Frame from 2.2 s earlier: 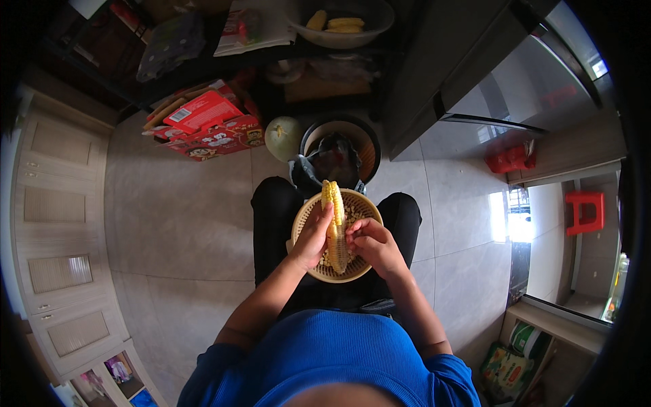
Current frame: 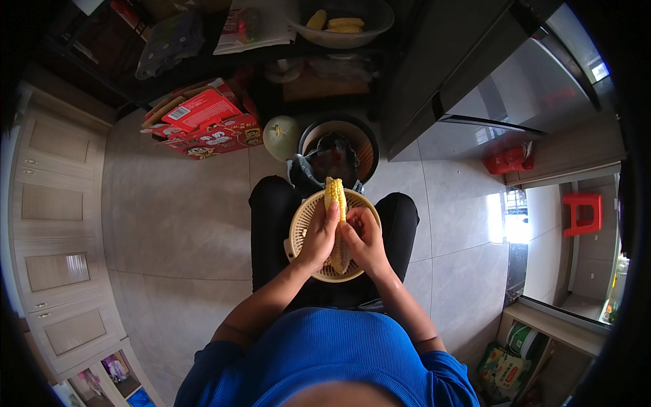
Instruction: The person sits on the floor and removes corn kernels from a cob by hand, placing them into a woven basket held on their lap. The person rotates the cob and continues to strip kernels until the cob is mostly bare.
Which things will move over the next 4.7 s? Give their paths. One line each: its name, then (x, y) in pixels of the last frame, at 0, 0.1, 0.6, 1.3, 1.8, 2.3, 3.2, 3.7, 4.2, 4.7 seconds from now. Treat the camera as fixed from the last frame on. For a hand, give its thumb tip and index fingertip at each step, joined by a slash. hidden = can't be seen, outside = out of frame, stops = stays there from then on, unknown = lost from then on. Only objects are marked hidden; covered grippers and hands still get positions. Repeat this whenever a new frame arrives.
partly shelled corn cob: (338, 226) (337, 228) (335, 229) (340, 230) (339, 233) (341, 236) (320, 237) (332, 236) (334, 238) (337, 248)
left hand: (331, 203)/(342, 199) (330, 203)/(342, 200) (326, 204)/(341, 201) (330, 209)/(338, 200) (334, 213)/(339, 204) (335, 215)/(344, 210) (310, 212)/(323, 210) (321, 215)/(329, 207) (327, 215)/(336, 208) (328, 219)/(339, 217)
right hand: (341, 224)/(347, 219) (342, 225)/(347, 219) (344, 232)/(348, 228) (344, 234)/(349, 228) (344, 227)/(348, 224) (346, 231)/(351, 228) (344, 242)/(344, 231) (336, 226)/(341, 224) (340, 230)/(347, 227) (345, 241)/(352, 234)

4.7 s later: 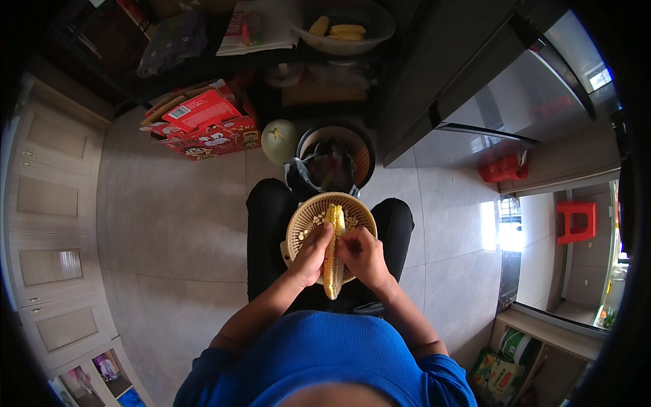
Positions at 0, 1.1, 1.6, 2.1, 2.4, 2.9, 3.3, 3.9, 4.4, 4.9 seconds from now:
partly shelled corn cob: (334, 251) (279, 244) (290, 209) (325, 209) (333, 211) (336, 223) (330, 231) (337, 221) (332, 223) (312, 219)
round beige slotted basket: (332, 238) (330, 241) (333, 225) stops
left hand: (325, 223)/(337, 221) (266, 214)/(284, 219) (280, 179)/(296, 188) (315, 186)/(328, 179) (326, 192)/(335, 177) (328, 193)/(341, 186) (330, 191)/(345, 197) (329, 188)/(343, 188) (326, 189)/(340, 191) (298, 186)/(319, 198)
right hand: (341, 244)/(348, 238) (360, 203)/(362, 201) (363, 191)/(364, 186) (343, 204)/(343, 195) (341, 202)/(342, 198) (347, 214)/(350, 207) (349, 217)/(350, 206) (347, 211)/(347, 199) (346, 214)/(343, 197) (351, 165)/(349, 161)

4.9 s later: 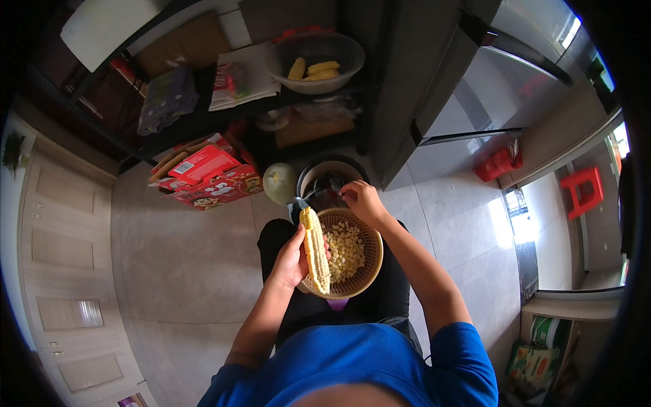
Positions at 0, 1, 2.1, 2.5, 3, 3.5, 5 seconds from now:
partly shelled corn cob: (315, 251) (328, 253) (332, 250) (330, 244) (333, 258) (334, 250) (335, 255)
left hand: (298, 224)/(319, 231) (320, 231)/(331, 228) (325, 232)/(330, 224) (322, 226)/(326, 219) (323, 233)/(337, 230) (330, 234)/(332, 228) (324, 231)/(336, 225)
right hand: (344, 196)/(342, 193) (349, 211)/(344, 204) (335, 239)/(338, 235) (333, 232)/(336, 230) (345, 247)/(346, 241) (339, 237)/(339, 235) (347, 238)/(345, 233)

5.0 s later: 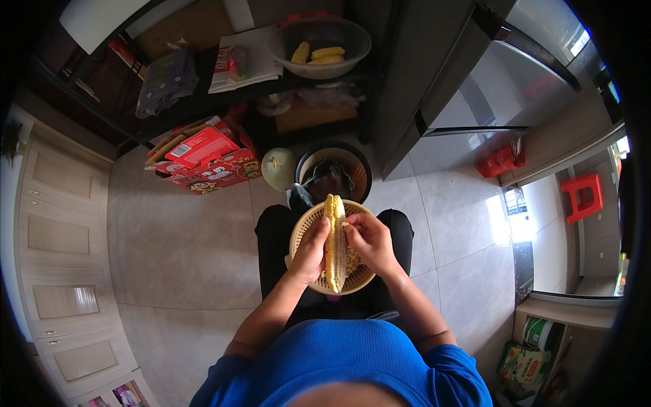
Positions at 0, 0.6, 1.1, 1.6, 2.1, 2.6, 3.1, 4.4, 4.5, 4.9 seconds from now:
left hand: (324, 219)/(337, 213) (330, 221)/(337, 213) (329, 219)/(338, 210) (331, 221)/(341, 214) (336, 225)/(340, 216) (334, 225)/(343, 215) (324, 232)/(330, 222) (331, 233)/(335, 226) stops

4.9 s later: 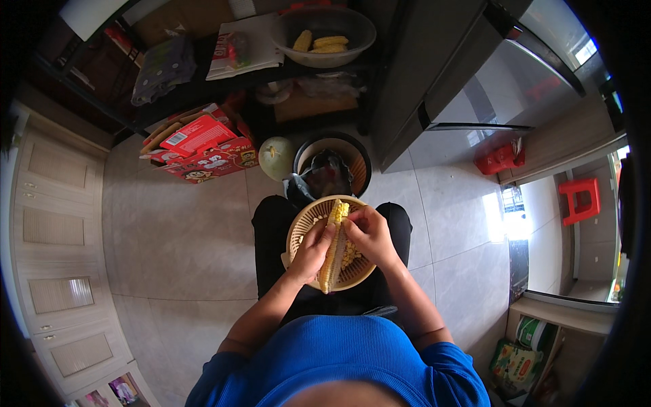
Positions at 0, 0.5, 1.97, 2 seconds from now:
right hand: (346, 222)/(349, 219) (345, 220)/(344, 219) (353, 233)/(353, 225) (353, 234)/(353, 226)

